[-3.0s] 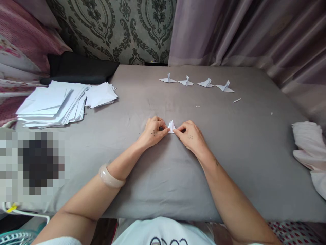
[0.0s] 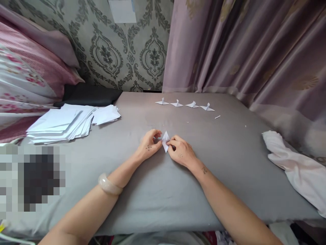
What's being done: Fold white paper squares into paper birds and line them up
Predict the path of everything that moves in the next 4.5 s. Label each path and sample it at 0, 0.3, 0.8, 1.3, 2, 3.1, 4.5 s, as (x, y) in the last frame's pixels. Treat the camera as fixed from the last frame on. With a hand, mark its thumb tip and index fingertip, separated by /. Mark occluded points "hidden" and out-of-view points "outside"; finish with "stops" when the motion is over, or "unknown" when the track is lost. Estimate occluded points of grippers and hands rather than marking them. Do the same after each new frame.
left hand: (161, 142)/(163, 136) (164, 143)/(165, 142) (166, 138)/(162, 141) (166, 140)/(165, 139) (167, 139)/(168, 134) (168, 136)/(168, 139) (168, 136)/(169, 137)
right hand: (171, 146)/(166, 145) (171, 145)/(169, 141) (171, 138)/(170, 140) (176, 140)/(171, 138) (177, 139)/(173, 135) (169, 134)/(169, 137) (169, 135)/(171, 137)

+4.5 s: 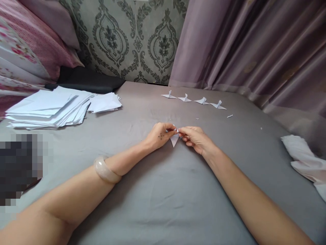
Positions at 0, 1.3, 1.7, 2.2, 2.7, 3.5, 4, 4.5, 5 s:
white paper bird: (175, 137) (176, 138) (176, 138) (176, 138) (175, 137) (175, 134) (170, 128) (172, 134) (173, 136)
left hand: (177, 132)/(177, 133) (178, 132)/(178, 134) (179, 131)/(177, 134) (178, 131)/(177, 133) (176, 129)/(177, 132) (171, 132)/(169, 134) (160, 127)/(164, 125) (165, 132)/(168, 130) (174, 131)/(174, 132)

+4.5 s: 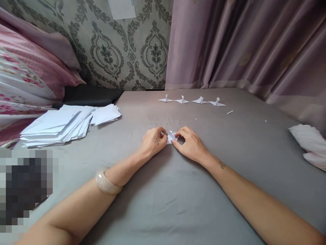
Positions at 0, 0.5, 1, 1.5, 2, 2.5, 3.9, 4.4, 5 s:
left hand: (164, 136)/(166, 134) (171, 135)/(172, 135) (171, 135)/(172, 135) (170, 135)/(171, 138) (171, 135)/(173, 136) stops
right hand: (175, 139)/(175, 138) (177, 136)/(174, 133) (177, 137)/(174, 136) (171, 131)/(173, 137) (174, 136)/(175, 137) (173, 135)/(177, 136) (175, 135)/(180, 137) stops

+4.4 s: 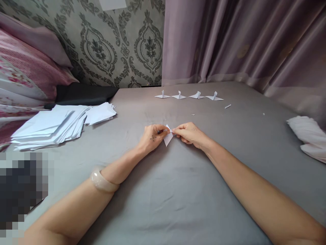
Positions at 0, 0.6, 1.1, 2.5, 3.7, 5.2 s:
white paper bird: (168, 136) (168, 136) (166, 134) (146, 106) (147, 97) hidden
left hand: (168, 131)/(170, 133) (170, 131)/(170, 132) (168, 129)/(170, 130) (143, 104)/(143, 105) (145, 97)/(144, 99) unknown
right hand: (173, 131)/(175, 134) (174, 131)/(177, 133) (171, 131)/(169, 128) (176, 128)/(172, 127) (175, 129)/(172, 129) (175, 130)/(171, 130)

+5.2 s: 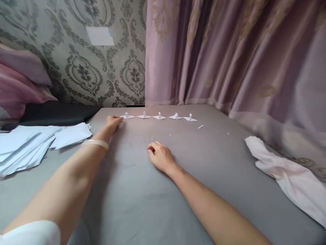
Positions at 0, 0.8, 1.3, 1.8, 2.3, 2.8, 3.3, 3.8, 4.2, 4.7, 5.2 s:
white paper square: hidden hidden hidden hidden (81, 132) (81, 130) (77, 131) (131, 145) (137, 155) (141, 159) (145, 155)
right hand: (151, 151)/(147, 151) (202, 130)/(196, 128) (170, 134)/(170, 132) unknown

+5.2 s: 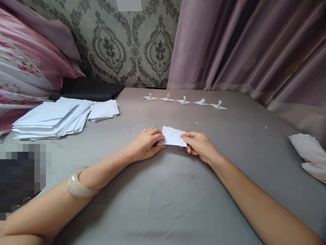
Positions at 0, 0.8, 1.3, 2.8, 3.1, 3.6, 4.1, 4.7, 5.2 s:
white paper square: (173, 137) (173, 138) (172, 139) (173, 139) (174, 140) (172, 144) (172, 145) (171, 141) (170, 140)
left hand: (165, 146)/(166, 141) (166, 140)/(159, 145) (164, 140)/(158, 144) (161, 141)/(168, 143) (170, 146)/(170, 146) (162, 146)/(173, 146) (171, 160)/(172, 148) (168, 150)/(168, 153) (167, 144)/(163, 149)
right hand: (182, 140)/(180, 138) (182, 140)/(187, 148) (182, 140)/(187, 146) (184, 140)/(178, 134) (185, 138)/(182, 138) (182, 151)/(186, 157) (182, 154)/(175, 150) (180, 147)/(176, 147) (177, 143)/(177, 147)

